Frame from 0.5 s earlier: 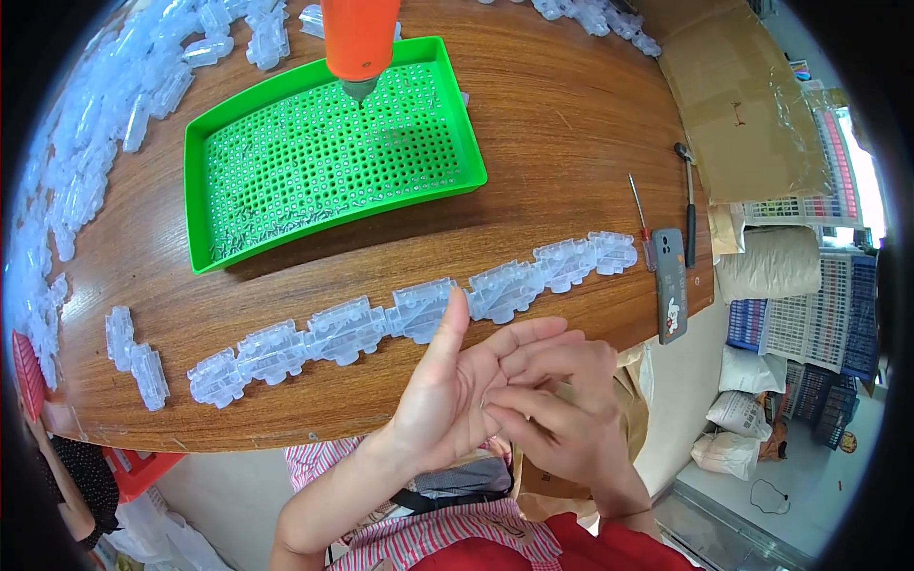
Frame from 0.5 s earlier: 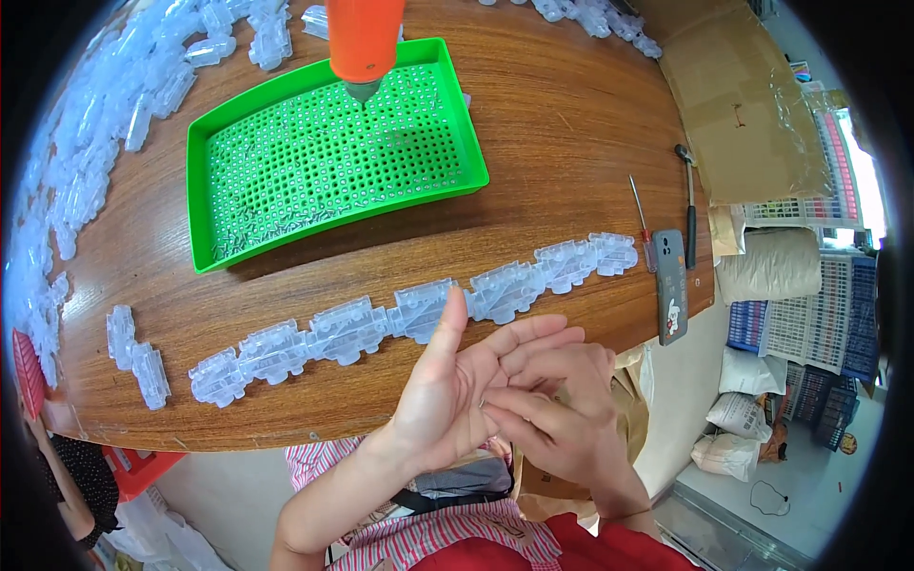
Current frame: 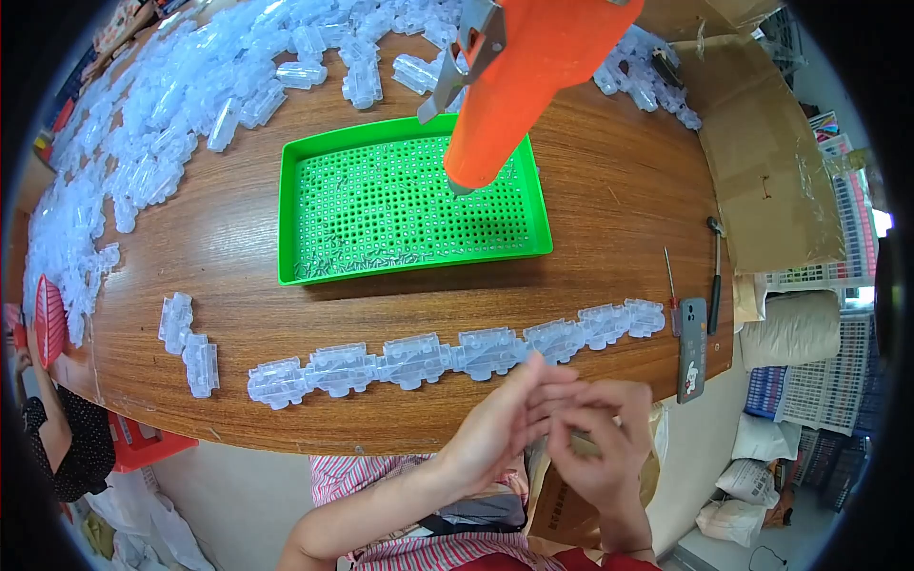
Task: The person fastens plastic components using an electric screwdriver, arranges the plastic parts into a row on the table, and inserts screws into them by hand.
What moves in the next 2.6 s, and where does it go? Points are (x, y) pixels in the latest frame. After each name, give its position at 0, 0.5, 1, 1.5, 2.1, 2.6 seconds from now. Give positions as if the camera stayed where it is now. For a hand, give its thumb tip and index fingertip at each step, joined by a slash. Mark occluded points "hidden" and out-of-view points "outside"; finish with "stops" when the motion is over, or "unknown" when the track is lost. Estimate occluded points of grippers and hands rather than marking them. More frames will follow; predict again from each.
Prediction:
left hand: (532, 360)/(568, 372) (539, 398)/(553, 399) (532, 380)/(553, 398) (528, 415)/(508, 415) unknown
right hand: (550, 431)/(554, 420) (557, 422)/(556, 398) (554, 403)/(557, 389) (540, 365)/(539, 352) (629, 344)/(642, 296) (590, 343)/(604, 309)

